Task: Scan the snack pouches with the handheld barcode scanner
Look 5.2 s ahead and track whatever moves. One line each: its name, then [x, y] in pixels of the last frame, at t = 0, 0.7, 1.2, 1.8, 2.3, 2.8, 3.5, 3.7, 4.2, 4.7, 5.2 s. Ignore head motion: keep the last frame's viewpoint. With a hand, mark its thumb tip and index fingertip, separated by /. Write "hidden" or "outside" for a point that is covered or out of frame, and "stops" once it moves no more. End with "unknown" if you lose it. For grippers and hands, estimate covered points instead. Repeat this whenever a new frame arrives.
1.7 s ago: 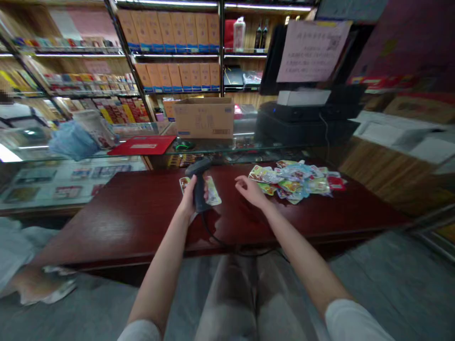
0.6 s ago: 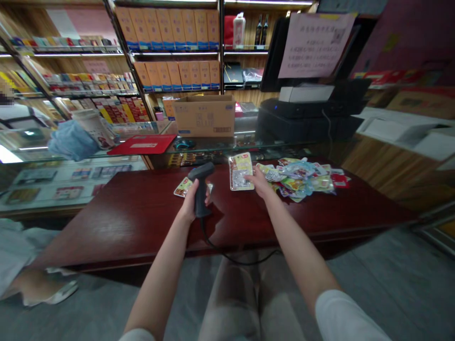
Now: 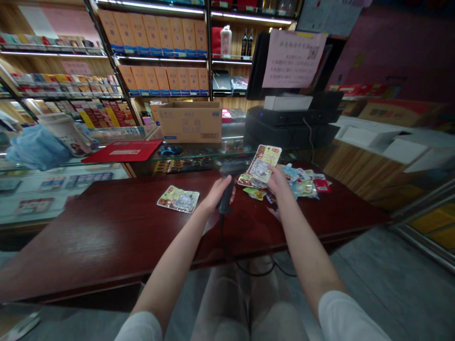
black handheld barcode scanner: [227, 184] [233, 190] [223, 186] [223, 185] [222, 184] [198, 181] [209, 187] [212, 189] [182, 179] [190, 182] [193, 181]
flat yellow-green snack pouch: [264, 164] [265, 168] [270, 169] [268, 175] [266, 175] [266, 178] [270, 177] [268, 177] [272, 176] stops
flat yellow-green snack pouch: [178, 199] [178, 199] [178, 199] [178, 199] [178, 199] [178, 199] [203, 202] [209, 203] [210, 203] [209, 203] [235, 179]
left hand: [232, 176]/[234, 184] [237, 184]/[240, 192] [226, 178]/[232, 186] [224, 177]/[231, 185] [223, 177]/[230, 184] [203, 174]/[203, 181] unknown
right hand: [266, 166]/[266, 159] [266, 169]/[265, 162] [274, 171]/[283, 158] [274, 176]/[273, 169] [271, 172]/[270, 177] [275, 170]/[271, 176] [283, 168]/[278, 169] [281, 168]/[279, 166] [254, 176]/[250, 174] [221, 197]/[225, 195] [250, 173]/[252, 170]

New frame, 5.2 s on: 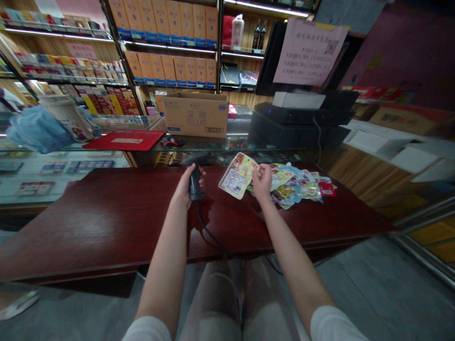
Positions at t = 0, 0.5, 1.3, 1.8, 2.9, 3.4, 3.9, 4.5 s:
black handheld barcode scanner: [195, 174] [229, 189] [232, 190] [228, 187] [227, 185] [227, 183] [235, 185] [244, 187]
flat yellow-green snack pouch: [238, 175] [272, 170] [275, 171] [269, 176] [274, 178] [275, 177] [247, 196] [247, 196]
left hand: [196, 162]/[202, 170] [237, 184]/[237, 192] [242, 185]/[241, 193] [236, 180]/[237, 187] [234, 177]/[234, 185] [233, 177]/[235, 184] unknown
right hand: [254, 170]/[255, 167] [289, 168]/[293, 163] [292, 169]/[298, 165] [287, 175]/[283, 169] [284, 176]/[289, 167] [280, 175]/[279, 168] [242, 186]/[241, 184] [247, 194]/[242, 191]

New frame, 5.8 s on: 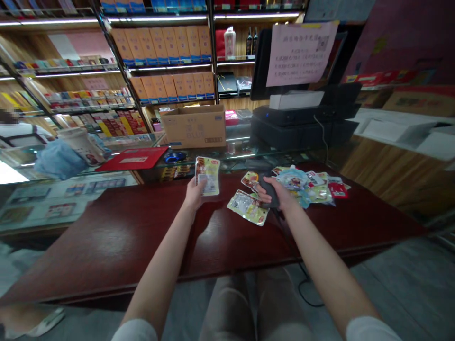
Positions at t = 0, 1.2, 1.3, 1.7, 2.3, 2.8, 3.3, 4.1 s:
black handheld barcode scanner: [267, 188] [273, 185] [274, 185] [275, 186] [277, 186] [276, 185] [268, 191] [271, 190]
flat yellow-green snack pouch: [208, 176] [187, 193] [182, 194] [175, 199] [183, 200] stops
flat yellow-green snack pouch: [248, 207] [248, 207] [248, 207] [248, 207] [244, 209] [227, 198] [208, 180] [210, 191]
left hand: [208, 180]/[204, 177] [182, 193]/[177, 188] [175, 192]/[168, 186] [200, 197]/[190, 192] [235, 210]/[229, 201] [226, 202]/[217, 199] [208, 182]/[203, 181] [214, 197]/[211, 186]
right hand: [262, 180]/[263, 189] [267, 184]/[275, 194] [270, 182]/[277, 193] [270, 183]/[277, 194] [272, 182]/[277, 193] [272, 182]/[277, 192] [262, 193]/[265, 197] [267, 190]/[269, 196]

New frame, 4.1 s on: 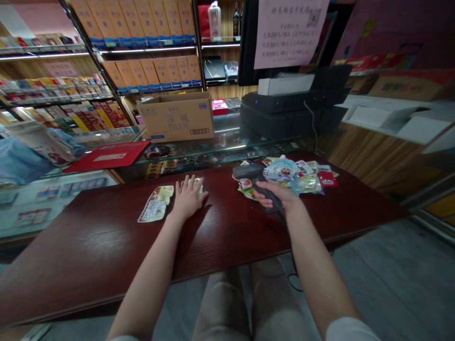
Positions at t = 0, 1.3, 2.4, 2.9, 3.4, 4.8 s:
black handheld barcode scanner: [260, 183] [273, 177] [255, 187] [259, 184] [265, 179] [308, 173]
flat yellow-green snack pouch: [195, 188] [169, 204] stops
flat yellow-green snack pouch: hidden [234, 170] [209, 174] [196, 193] [184, 195] [175, 196]
left hand: [202, 193]/[199, 181] [236, 181]/[232, 176] [215, 181]/[212, 176] [194, 193]/[188, 185] [202, 205]/[198, 194] [243, 193]/[237, 191]
right hand: [256, 183]/[258, 190] [268, 172]/[266, 179] [249, 186]/[253, 191] [255, 182]/[252, 188] [262, 178]/[262, 187] [299, 170]/[298, 170]

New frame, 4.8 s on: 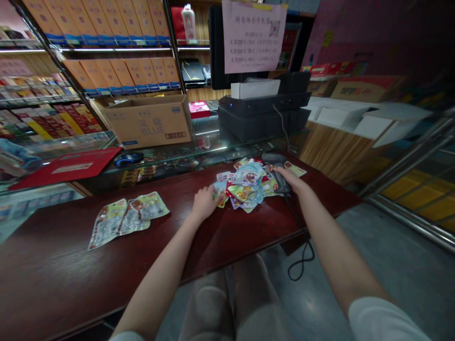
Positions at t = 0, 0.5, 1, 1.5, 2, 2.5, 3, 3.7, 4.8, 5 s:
black handheld barcode scanner: [279, 171] [270, 172] [244, 189] [245, 190] [246, 189] stops
blue and green spouted pouch: [220, 192] [195, 187] [178, 174] [180, 177] [162, 201] [139, 204] [126, 209] stops
blue and purple spouted pouch: hidden hidden [214, 179] [214, 179] [214, 179] [214, 179] [216, 180] [206, 186] [197, 180] [190, 176]
left hand: [221, 196]/[215, 193] [201, 187]/[193, 186] [191, 180]/[185, 174] [196, 184]/[193, 175] [170, 191]/[155, 179] [172, 199]/[165, 192] [215, 189]/[214, 178] [209, 193]/[191, 186] [198, 183]/[191, 184] [193, 179]/[186, 177]
right hand: [272, 169]/[271, 169] [264, 172]/[259, 174] [240, 190]/[240, 193] [240, 193]/[241, 195] [242, 190]/[244, 195] [243, 189]/[243, 194] stops

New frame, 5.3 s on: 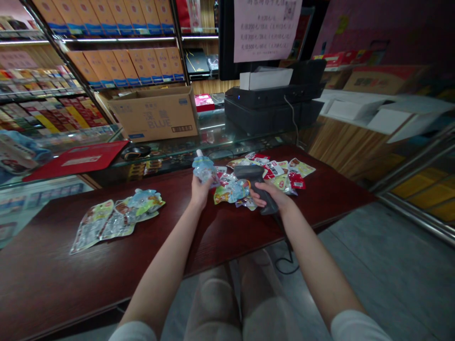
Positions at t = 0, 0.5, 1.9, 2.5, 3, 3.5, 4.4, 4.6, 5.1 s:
blue and purple spouted pouch: [204, 169] [209, 170] [165, 196] stops
small red snack packet: [221, 172] [221, 172] [221, 172] [215, 174] [195, 166] [199, 168] [153, 198] stops
small red snack packet: hidden hidden hidden hidden [216, 175] [216, 175] [216, 175] [216, 175] [204, 180]
left hand: [213, 178]/[205, 171] [217, 179]/[210, 169] [209, 180]/[202, 173] [216, 183]/[210, 180] [198, 168]/[195, 163] [201, 171]/[198, 165] [192, 183]/[179, 177] [213, 181]/[209, 172] [206, 185]/[195, 179]

